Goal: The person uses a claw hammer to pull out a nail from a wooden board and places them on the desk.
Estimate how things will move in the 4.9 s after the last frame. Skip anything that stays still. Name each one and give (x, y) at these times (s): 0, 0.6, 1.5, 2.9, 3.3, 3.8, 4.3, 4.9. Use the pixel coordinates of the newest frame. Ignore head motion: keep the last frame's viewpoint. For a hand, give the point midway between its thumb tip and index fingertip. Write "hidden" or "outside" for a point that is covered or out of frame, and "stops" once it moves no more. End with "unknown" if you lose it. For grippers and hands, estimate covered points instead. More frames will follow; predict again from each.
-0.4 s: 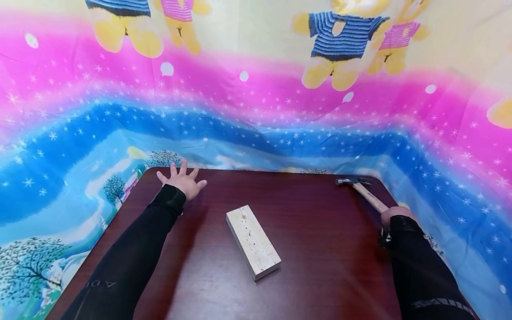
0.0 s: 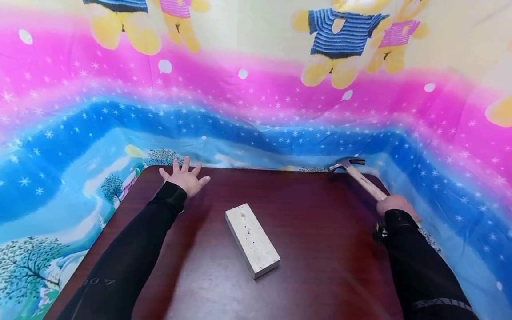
claw hammer with wooden handle: (364, 182) (326, 154) (267, 165) (261, 167) (260, 147) (277, 155) (285, 153) (289, 157)
left hand: (203, 170) (209, 166) (227, 143) (223, 155) (209, 148) (223, 156) (236, 169) (248, 192)
right hand: (384, 206) (356, 176) (306, 175) (301, 168) (306, 159) (325, 131) (323, 118) (308, 126)

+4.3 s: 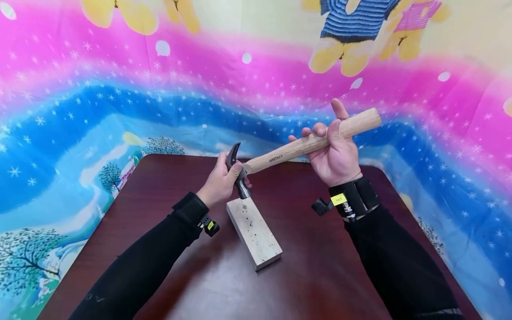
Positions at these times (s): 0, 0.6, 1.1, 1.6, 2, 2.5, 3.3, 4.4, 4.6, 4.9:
claw hammer with wooden handle: (296, 148) (303, 155) (298, 169) (265, 190) (253, 190) (249, 185) (260, 187) (257, 187) (257, 188) (265, 193)
left hand: (240, 162) (252, 186) (239, 215) (241, 216) (242, 216) (242, 215) (241, 216) (243, 221) stops
right hand: (337, 110) (321, 118) (286, 134) (243, 155) (226, 153) (225, 146) (241, 145) (236, 143) (237, 144) (250, 147)

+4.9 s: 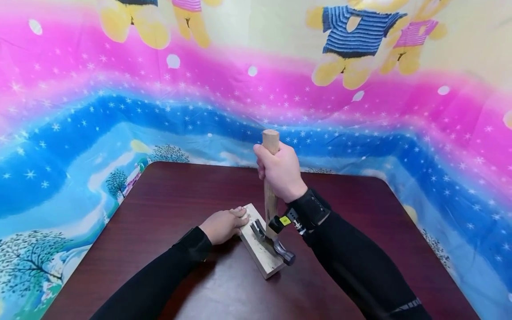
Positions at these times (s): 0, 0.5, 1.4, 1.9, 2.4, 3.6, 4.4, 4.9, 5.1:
claw hammer with wooden handle: (270, 197) (275, 200) (303, 211) (318, 216) (328, 216) (346, 181) (347, 184) (341, 187) (341, 189)
small metal nail: hidden hidden (265, 234) (263, 233) (264, 234) (278, 195) (283, 202) (273, 205) (275, 205)
left hand: (246, 227) (246, 227) (246, 226) (246, 226) (246, 228) (254, 195) (278, 212) (274, 212) (273, 209)
right hand: (257, 153) (265, 156) (310, 175) (338, 185) (360, 182) (391, 135) (385, 140) (375, 143) (370, 146)

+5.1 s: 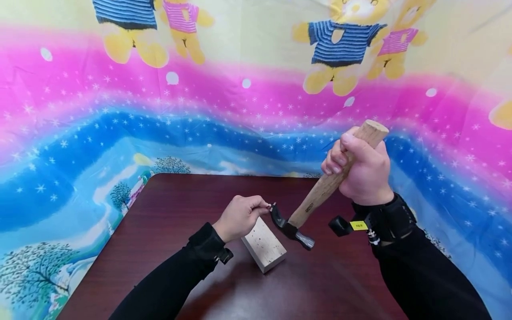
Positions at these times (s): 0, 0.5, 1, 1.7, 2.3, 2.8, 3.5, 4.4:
small metal nail: (270, 207) (254, 198) (225, 207) (198, 260) (174, 305) (174, 307) (178, 302) hidden
left hand: (269, 212) (256, 205) (226, 211) (186, 276) (183, 301) (184, 302) (189, 244) (282, 190)
right hand: (349, 146) (349, 150) (349, 153) (346, 154) (343, 155) (342, 157) (343, 155) (325, 155)

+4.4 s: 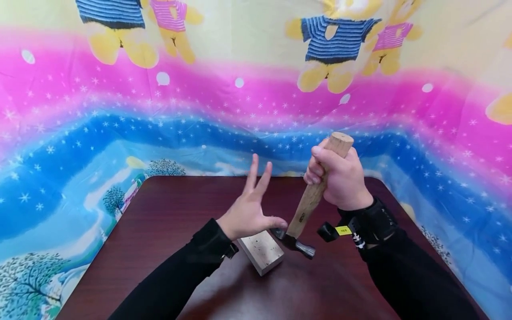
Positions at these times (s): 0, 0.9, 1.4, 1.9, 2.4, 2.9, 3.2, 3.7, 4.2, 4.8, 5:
claw hammer with wooden handle: (313, 196) (300, 196) (300, 197) (297, 200) (290, 201) (271, 204) (256, 205) (238, 215) (226, 238) (217, 253) (216, 253)
left hand: (276, 193) (299, 207) (300, 213) (297, 218) (291, 219) (273, 218) (259, 217) (243, 221) (231, 238) (225, 252) (224, 254)
right hand: (319, 157) (306, 158) (304, 157) (299, 162) (291, 158) (328, 142) (346, 136) (358, 138) (365, 143) (373, 144) (373, 144)

